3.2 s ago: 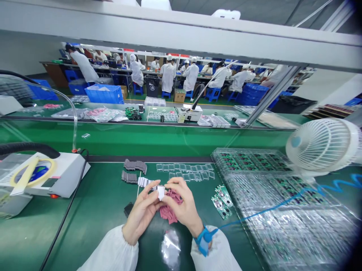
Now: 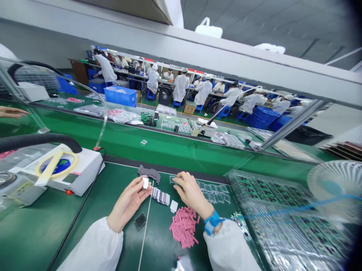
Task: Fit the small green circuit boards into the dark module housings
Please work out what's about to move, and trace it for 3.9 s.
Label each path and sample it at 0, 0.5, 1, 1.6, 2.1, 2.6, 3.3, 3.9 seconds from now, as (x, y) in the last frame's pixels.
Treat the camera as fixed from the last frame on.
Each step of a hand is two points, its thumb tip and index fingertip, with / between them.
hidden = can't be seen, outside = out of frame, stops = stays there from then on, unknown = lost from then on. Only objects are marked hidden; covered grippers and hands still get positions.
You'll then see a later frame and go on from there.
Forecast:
small display module with white backing: (145, 183) (141, 180) (143, 182) (150, 186) (184, 204) (189, 219) (196, 227) (196, 230)
small green circuit board: hidden hidden hidden hidden (229, 240) (224, 252) (199, 237) (200, 239)
clear square plastic frame: (144, 142) (149, 144) (172, 171) hidden hidden hidden hidden hidden
left hand: (145, 182)/(145, 176) (140, 180)/(141, 173) (141, 183)/(143, 178) (147, 187)/(152, 181) (180, 204)/(185, 196) (187, 218)/(189, 206) (200, 234)/(196, 217) (203, 241)/(196, 220)
right hand: (176, 184)/(171, 181) (146, 145)/(147, 142) (173, 172)/(171, 167) (225, 219)/(219, 210) (229, 249)/(229, 236) (227, 257)/(232, 265) (207, 241)/(206, 261) (208, 242)/(209, 266)

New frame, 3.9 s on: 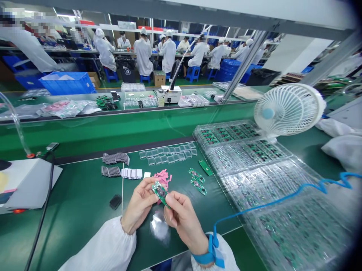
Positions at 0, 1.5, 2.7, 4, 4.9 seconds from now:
small display module with white backing: (157, 188) (157, 188) (162, 203) (165, 205) (170, 213)
small green circuit board: (161, 193) (160, 192) (166, 206) (161, 205) (164, 211)
left hand: (161, 194)/(158, 180) (162, 194)/(156, 182) (167, 206)/(166, 202) (170, 207)/(171, 203) (170, 214)/(174, 213)
right hand: (166, 193)/(171, 209) (166, 196)/(166, 199) (170, 209)/(168, 209) (174, 208)/(173, 207) (175, 216)/(175, 219)

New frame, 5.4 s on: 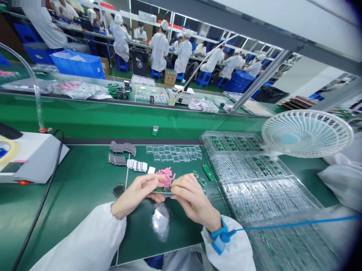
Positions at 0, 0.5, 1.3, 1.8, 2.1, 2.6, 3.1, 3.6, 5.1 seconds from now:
small display module with white backing: (167, 194) (144, 166) (152, 173) (155, 182) (160, 186) (146, 134) hidden hidden hidden
small green circuit board: (163, 191) (139, 168) (149, 177) (155, 185) (162, 190) (148, 137) (143, 121) (149, 123) (180, 120)
green circuit board with grey display: (156, 130) (161, 130) (181, 180) (184, 178) (184, 178) (184, 178) (184, 178) (185, 179) (138, 121)
left hand: (163, 185)/(168, 179) (140, 165)/(146, 162) (149, 171)/(156, 170) (156, 179)/(161, 178) (158, 185)/(161, 181) (149, 135)/(148, 132) (146, 119)/(144, 117) (149, 120)/(147, 117) (141, 123)/(141, 120)
right hand: (174, 195)/(168, 196) (157, 132)/(158, 126) (173, 188)/(172, 174) (164, 185)/(159, 177) (164, 191)/(159, 181) (177, 190)/(173, 187) (175, 191)/(169, 191) (183, 189)/(181, 189) (177, 187)/(173, 184)

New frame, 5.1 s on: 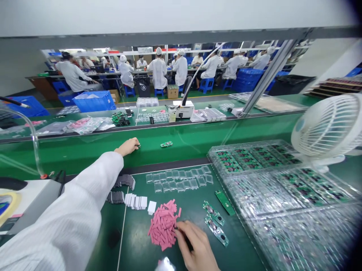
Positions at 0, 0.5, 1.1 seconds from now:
green circuit board with grey display: (137, 146) (142, 146) (143, 152)
left hand: (141, 148)/(141, 144) (144, 145)/(143, 141) (112, 236)/(110, 232)

